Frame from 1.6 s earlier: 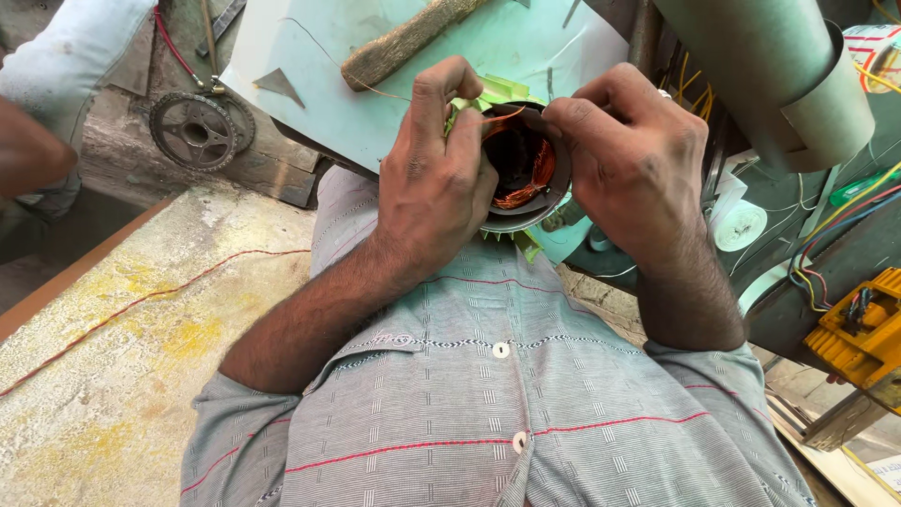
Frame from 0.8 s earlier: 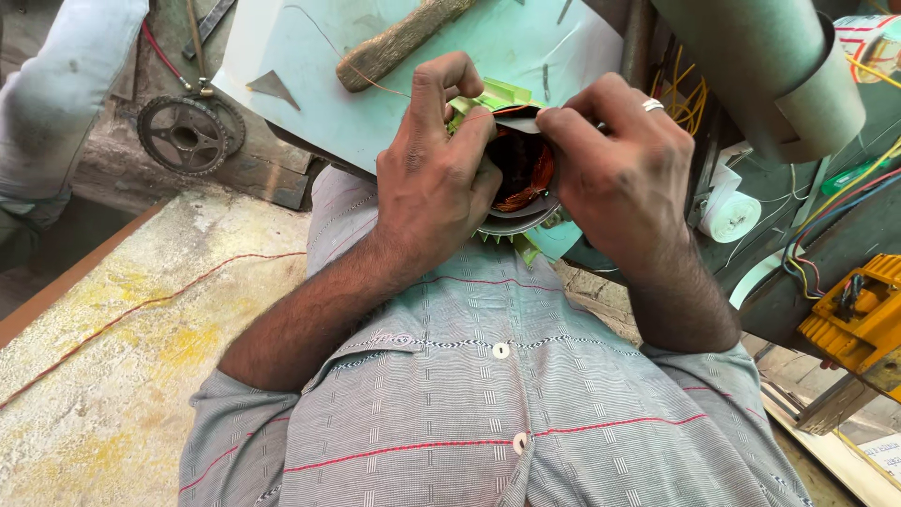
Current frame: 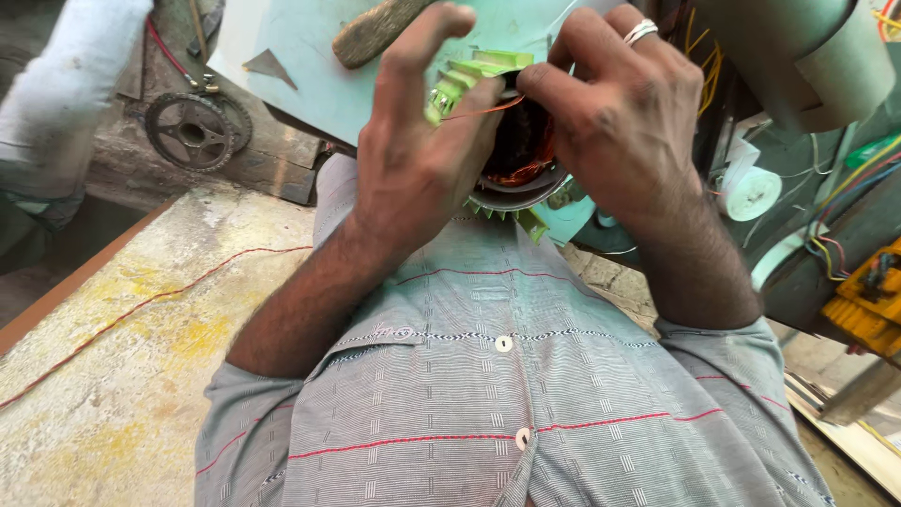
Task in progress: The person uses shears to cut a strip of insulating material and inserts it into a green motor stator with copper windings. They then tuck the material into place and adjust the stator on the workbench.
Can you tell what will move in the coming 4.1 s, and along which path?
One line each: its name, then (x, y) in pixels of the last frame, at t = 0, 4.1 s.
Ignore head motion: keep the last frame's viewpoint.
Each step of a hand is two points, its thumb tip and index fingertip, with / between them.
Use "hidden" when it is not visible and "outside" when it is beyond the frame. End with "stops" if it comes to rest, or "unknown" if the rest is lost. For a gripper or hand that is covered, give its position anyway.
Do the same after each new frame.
green motor stator with copper windings: (510, 141) (485, 93)
dark grey insulating strip: (521, 87) (496, 129)
left hand: (491, 104)/(485, 63) (437, 185)/(418, 19)
right hand: (541, 90)/(537, 80) (583, 211)/(616, 123)

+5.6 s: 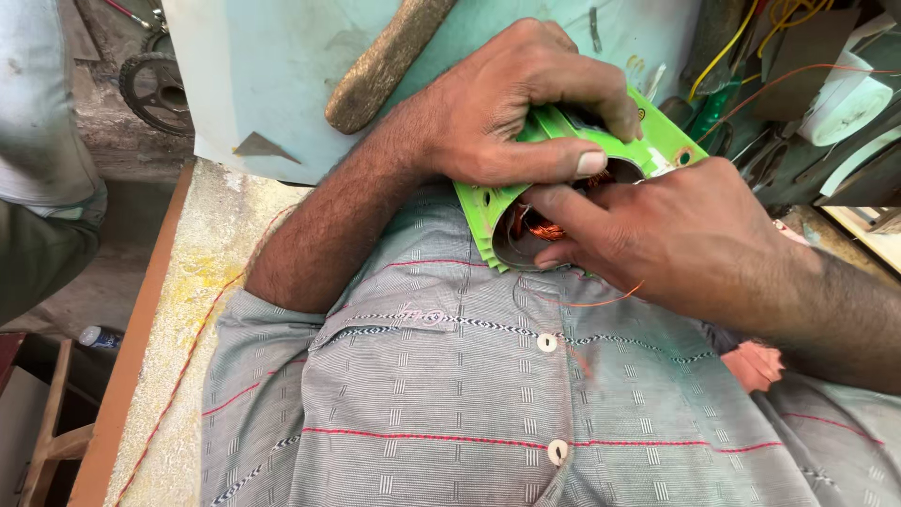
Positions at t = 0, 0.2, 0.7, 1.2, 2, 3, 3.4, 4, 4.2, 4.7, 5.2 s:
green motor stator with copper windings: (570, 190) (568, 193) (569, 196) (559, 198) (537, 197) (587, 119) (596, 66) (642, 28) (654, 1) outside (684, 27)
dark grey insulating strip: (518, 248) (524, 252) (532, 248) (523, 249) (509, 231) hidden hidden hidden hidden hidden hidden
left hand: (589, 174)/(614, 139) (587, 178)/(615, 133) (586, 179)/(612, 139) (576, 177)/(613, 136) (516, 174)/(599, 137) (563, 90)/(674, 35) (590, 14)/outside outside outside outside outside
right hand: (550, 266)/(532, 194) (556, 274)/(555, 203) (553, 279)/(550, 200) (545, 279)/(530, 194) (539, 257)/(539, 182) (616, 247)/(738, 132) (606, 202)/(759, 74) (639, 162)/(803, 33) (656, 141)/(837, 19) (604, 167)/(756, 58) (681, 160)/(868, 53)

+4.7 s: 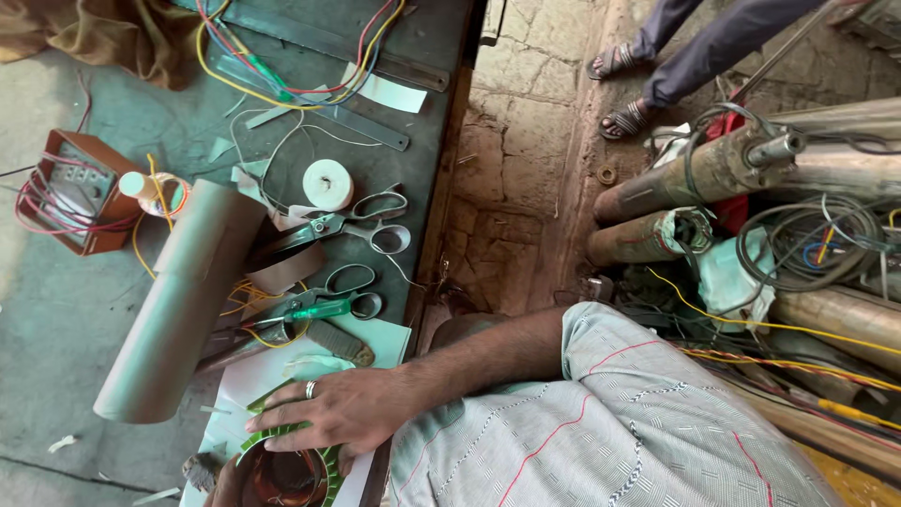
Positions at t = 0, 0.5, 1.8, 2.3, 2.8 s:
green motor stator with copper windings: (284, 465) (283, 435) (280, 453) stops
left hand: (268, 425)/(255, 398) (263, 438)/(239, 415) (257, 469)/(231, 421) (251, 471)/(217, 426) (241, 467)/(226, 428)
right hand: (345, 467)/(267, 452) (341, 424)/(259, 412) (336, 447)/(249, 438) (338, 437)/(248, 429) (336, 435)/(240, 430)

